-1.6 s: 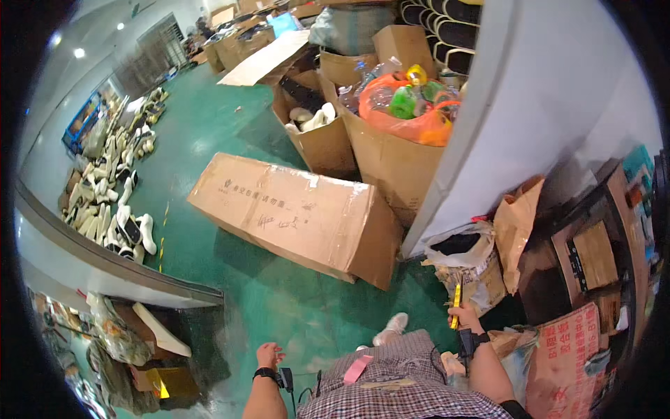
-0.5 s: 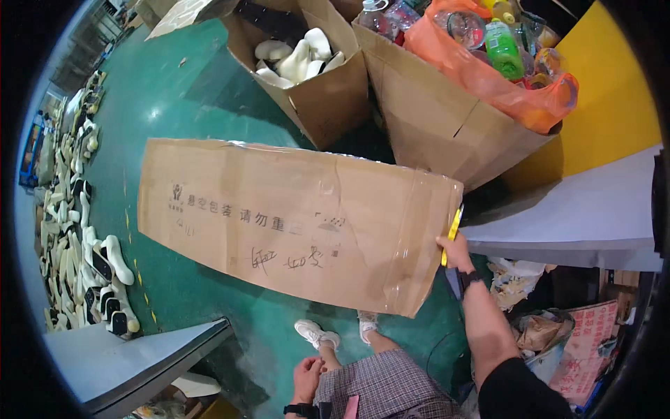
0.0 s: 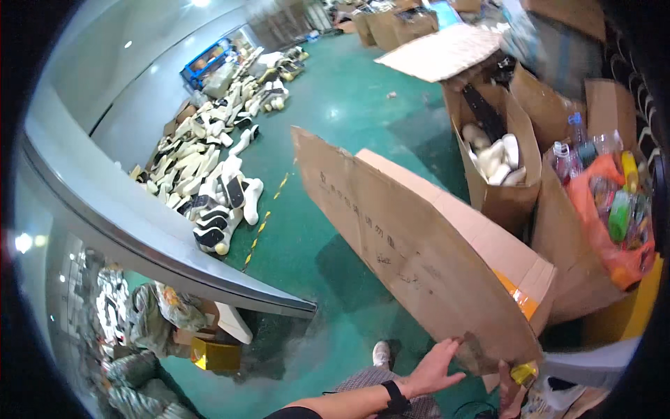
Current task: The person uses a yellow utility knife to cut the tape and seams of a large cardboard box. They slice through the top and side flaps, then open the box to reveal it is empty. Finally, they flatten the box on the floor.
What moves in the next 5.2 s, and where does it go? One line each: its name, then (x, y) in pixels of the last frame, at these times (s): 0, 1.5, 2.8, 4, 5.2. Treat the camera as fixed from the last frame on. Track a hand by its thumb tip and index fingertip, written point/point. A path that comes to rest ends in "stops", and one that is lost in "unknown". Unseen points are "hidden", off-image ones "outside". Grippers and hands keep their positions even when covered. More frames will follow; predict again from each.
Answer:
large cardboard box with orange tape: (429, 257) (341, 107) (240, 129) stops
yellow utility knife: (522, 373) hidden (298, 93) (268, 51) (244, 55)
left hand: (461, 373)/(460, 337) (188, 105)/(191, 106) (187, 126)/(174, 127) (248, 98)/(237, 97) (233, 91)/(230, 92)
right hand: (504, 366)/(523, 350) (383, 133)/(391, 127) (297, 91)/(297, 94) (276, 48)/(272, 50) (248, 51)/(241, 54)

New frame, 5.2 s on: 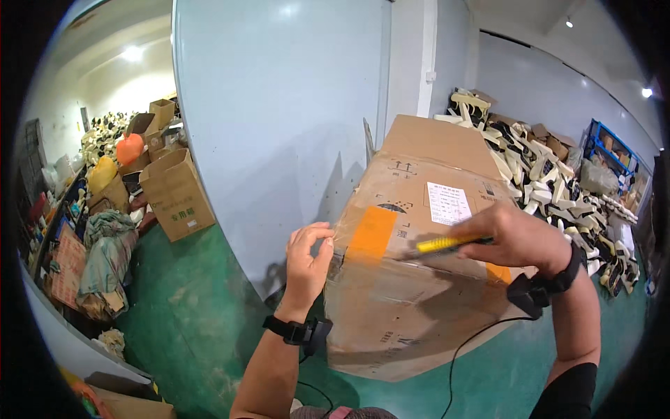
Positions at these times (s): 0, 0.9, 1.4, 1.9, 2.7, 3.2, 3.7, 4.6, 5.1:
large cardboard box with orange tape: (424, 246) (409, 254) (402, 251) (391, 257) (392, 251) (398, 251) (388, 255) (424, 265) (423, 272)
yellow utility knife: (445, 244) (512, 264) (549, 279) (552, 311) (546, 299) (532, 233) (521, 292) (516, 369) (494, 373)
left hand: (327, 241)/(328, 234) (425, 287)/(430, 282) (452, 292)/(454, 278) (433, 286)/(435, 281) (433, 313)/(436, 296) (391, 328)/(392, 306) (336, 304)/(330, 284) (513, 252)/(501, 229) (490, 247)/(481, 231)
right hand: (465, 254)/(454, 234) (526, 270)/(514, 256) (558, 290)/(554, 272) (554, 322)/(553, 313) (546, 314)/(549, 294) (536, 239)/(531, 225) (522, 298)/(523, 286) (506, 378)/(511, 365) (481, 388)/(487, 376)

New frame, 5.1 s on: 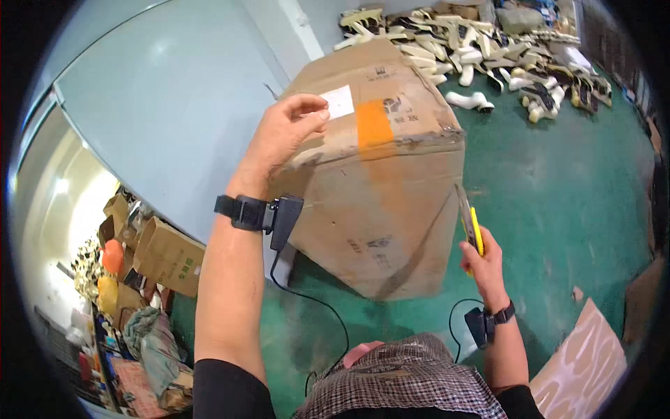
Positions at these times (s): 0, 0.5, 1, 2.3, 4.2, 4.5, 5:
large cardboard box with orange tape: (372, 173) (390, 158) (390, 158) (386, 159) (491, 248) (496, 246) (495, 220)
yellow utility knife: (471, 223) (417, 270) (330, 214) (292, 159) (439, 224) (451, 213) (446, 194)
left hand: (326, 113)/(324, 107) (187, 243)/(189, 236) (236, 185)/(237, 175) (298, 96)/(297, 81) (440, 195)/(439, 206) (442, 194)/(445, 203) (444, 176)/(444, 177)
right hand: (465, 245)/(468, 230) (404, 282)/(413, 269) (317, 228)/(339, 205) (286, 172)/(291, 160) (432, 228)/(442, 227) (448, 215)/(456, 213) (446, 202)/(444, 191)

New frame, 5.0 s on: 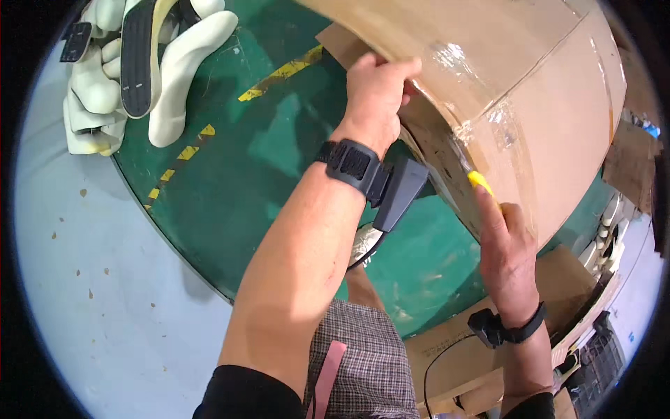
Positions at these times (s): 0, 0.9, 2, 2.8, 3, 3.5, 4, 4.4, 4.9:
large cardboard box with orange tape: (502, 94) (512, 132) (468, 139) (526, 159) (528, 153) (540, 149) (554, 164) (558, 142) (556, 126)
yellow utility knife: (474, 177) (470, 175) (506, 279) (502, 282) (506, 278) (515, 304) (498, 277) (541, 237) (548, 223)
left hand: (418, 63)/(408, 59) (410, 33)/(405, 33) (353, 41)/(348, 46) (439, 245)/(468, 231) (436, 238)/(461, 226) (441, 226)/(458, 219) (466, 219)/(510, 183) (454, 219)/(495, 179) (453, 220)/(488, 181)
right hand: (492, 229)/(480, 187) (478, 226)/(479, 182) (513, 304)/(510, 281) (495, 301)/(501, 289) (502, 293)/(507, 276) (505, 313)/(516, 304) (492, 283)/(500, 275) (526, 249)/(537, 240) (535, 234)/(543, 227)

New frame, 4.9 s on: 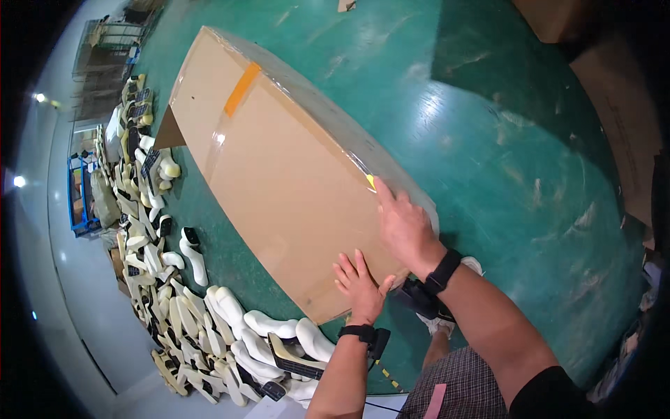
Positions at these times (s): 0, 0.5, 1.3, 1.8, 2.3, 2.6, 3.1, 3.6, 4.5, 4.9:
large cardboard box with orange tape: (293, 173) (296, 180) (310, 177) (267, 203) (258, 209) (269, 218) (274, 221) (279, 200) (242, 151) (250, 140)
yellow utility knife: (372, 182) (424, 233) (423, 282) (400, 353) (373, 231) (321, 254) (322, 265) (269, 149) (247, 74) (251, 72)
left hand: (392, 278)/(356, 253) (391, 276)/(354, 250) (359, 286)/(326, 257) (337, 273)/(323, 269) (357, 275)/(343, 273) (367, 281)/(351, 275) (370, 284)/(353, 278) (381, 293)/(359, 289) (310, 145)/(288, 152) (324, 157)/(308, 159)
right hand: (382, 211)/(382, 182) (437, 261)/(433, 231) (424, 305)/(429, 277) (408, 361)/(402, 343) (394, 238)/(377, 222) (335, 240)/(329, 238) (325, 249)/(323, 246) (268, 140)/(269, 138) (253, 86)/(256, 83) (253, 68)/(255, 67)

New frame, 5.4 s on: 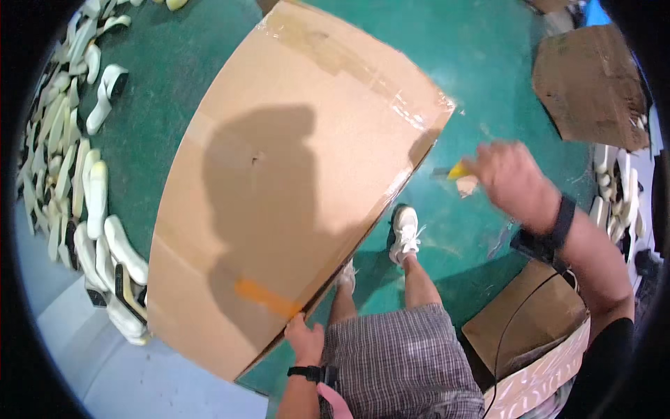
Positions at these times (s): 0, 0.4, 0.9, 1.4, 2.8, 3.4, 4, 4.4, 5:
large cardboard box with orange tape: (283, 183) (288, 187) (291, 178) (314, 173) (135, 148) hidden (91, 207) (111, 174) (140, 146)
yellow utility knife: (456, 171) (364, 255) (445, 149) (486, 84) (531, 112) (531, 221) (489, 211) (451, 259) (438, 277)
left hand: (316, 324)/(303, 312) (328, 324)/(310, 307) (324, 317)/(311, 303) (388, 256)/(375, 241) unknown
right hand: (475, 187)/(474, 181) (378, 267)/(378, 258) (469, 147)/(456, 139) (508, 92)/(500, 88) (551, 134)/(526, 103) (535, 253)/(521, 217) (471, 269)/(478, 209) (438, 279)/(448, 257) (432, 299)/(440, 278)

